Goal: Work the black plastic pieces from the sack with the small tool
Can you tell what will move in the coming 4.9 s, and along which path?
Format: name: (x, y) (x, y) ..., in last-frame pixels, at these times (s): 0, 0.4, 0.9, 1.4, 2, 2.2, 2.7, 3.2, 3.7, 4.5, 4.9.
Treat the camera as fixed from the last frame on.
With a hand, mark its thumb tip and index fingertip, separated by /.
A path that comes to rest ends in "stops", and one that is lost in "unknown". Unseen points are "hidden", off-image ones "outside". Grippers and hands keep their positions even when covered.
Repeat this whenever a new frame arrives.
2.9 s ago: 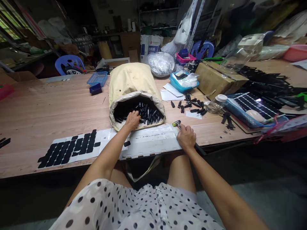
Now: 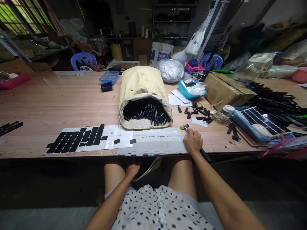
small yellow-faced mallet: (186, 128) (186, 129) (186, 129) (185, 128) (184, 128) (182, 129) (172, 136) (180, 128) (184, 129) stops
black plastic piece: hidden hidden hidden (158, 132) (164, 136) (164, 136) (164, 137) (165, 137) (168, 148) hidden hidden
left hand: (140, 163)/(140, 163) (152, 137)/(154, 135) (149, 118)/(149, 117) (157, 133)/(158, 128) (164, 138)/(164, 136) (164, 139)/(165, 136) (165, 139)/(165, 136) (165, 139)/(166, 137) (165, 151)/(167, 149) (144, 161)/(144, 162) (133, 119)/(134, 123)
right hand: (187, 134)/(187, 130) (187, 134)/(187, 130) (187, 135)/(187, 130) (187, 134)/(187, 130) (187, 134)/(185, 129) (185, 136)/(181, 130) (176, 142)/(171, 136) (184, 136)/(179, 130) (186, 135)/(185, 130) stops

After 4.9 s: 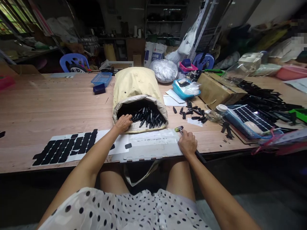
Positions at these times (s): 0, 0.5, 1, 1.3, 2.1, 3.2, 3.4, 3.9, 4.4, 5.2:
small yellow-faced mallet: (180, 130) (180, 130) (179, 130) (179, 130) (170, 135) (181, 129) stops
black plastic piece: hidden hidden hidden (158, 137) (161, 138) (162, 138) (164, 151) hidden hidden hidden
left hand: (128, 123)/(130, 126) (123, 123)/(126, 125) (135, 126)/(137, 125) (158, 139)/(158, 137) (161, 140)/(161, 139) (162, 138)/(162, 138) (162, 153)/(162, 152) unknown
right hand: (182, 136)/(182, 131) (182, 136)/(181, 131) (181, 136)/(181, 131) (181, 135)/(181, 130) (173, 143)/(168, 136) (183, 135)/(182, 130) stops

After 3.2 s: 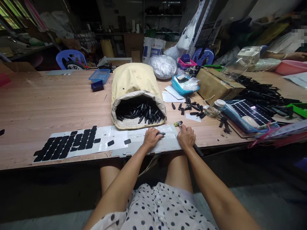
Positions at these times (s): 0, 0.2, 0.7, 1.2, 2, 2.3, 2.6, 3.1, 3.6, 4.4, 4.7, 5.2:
small yellow-faced mallet: (179, 125) (179, 126) (179, 125) (179, 125) (178, 126) (178, 125) (177, 126) (168, 132) (163, 134) (178, 126) stops
black plastic piece: (161, 134) (163, 147) hidden hidden hidden hidden hidden hidden hidden hidden hidden hidden
black plastic piece: hidden hidden hidden hidden (137, 119) (157, 134) (159, 135) (159, 135) (158, 134) (160, 136) (162, 150) hidden
left hand: (161, 134)/(161, 135) (161, 148)/(161, 147) unknown
right hand: (181, 131)/(180, 126) (181, 131)/(180, 126) (181, 130)/(180, 126) (181, 131)/(181, 126) (179, 131)/(180, 126) (179, 131)/(180, 126) (179, 131)/(179, 126) (172, 139)/(167, 133) (168, 141)/(163, 134) (181, 131)/(179, 127) stops

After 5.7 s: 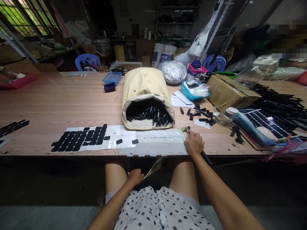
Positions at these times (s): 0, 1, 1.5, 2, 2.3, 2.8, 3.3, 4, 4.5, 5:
small yellow-faced mallet: (187, 130) (187, 131) (186, 130) (188, 130) (177, 134) (174, 134) (185, 128) (186, 129) stops
black plastic piece: hidden hidden (162, 135) (166, 137) (166, 138) (166, 137) (167, 138) (147, 169) hidden hidden
right hand: (188, 136)/(188, 131) (188, 137)/(188, 132) (188, 136)/(188, 132) (189, 136)/(187, 131) (181, 140)/(176, 135) (178, 141)/(172, 135) (189, 135)/(186, 129) stops

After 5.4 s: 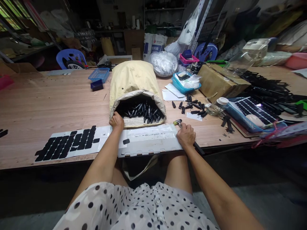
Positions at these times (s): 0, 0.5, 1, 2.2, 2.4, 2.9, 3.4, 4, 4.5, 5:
black plastic piece: hidden (158, 132) (159, 134) (161, 135) (162, 134) (147, 166) hidden hidden hidden hidden
black plastic piece: hidden (121, 119) (121, 119) (121, 119) (121, 119) (121, 119) (121, 119) (135, 122) (146, 124) (161, 134)
left hand: (119, 118)/(117, 116) (156, 134)/(157, 132) (159, 136)/(160, 133) (161, 137)/(162, 134) (161, 135)/(161, 134) (146, 166)/(147, 165) (139, 168)/(140, 168) (125, 117)/(124, 118) (146, 126)/(146, 122) (160, 136)/(160, 134)

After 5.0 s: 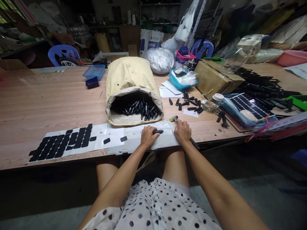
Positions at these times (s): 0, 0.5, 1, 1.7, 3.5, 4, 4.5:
small yellow-faced mallet: (175, 120) (168, 128) (163, 131) (175, 120) stops
left hand: (157, 134)/(157, 132) (158, 134)/(158, 132) (158, 134)/(159, 132) (158, 132)/(158, 132) (135, 158)/(136, 158) unknown
right hand: (177, 126)/(176, 121) (171, 135)/(166, 129) (167, 136)/(162, 130) (177, 126)/(177, 121) stops

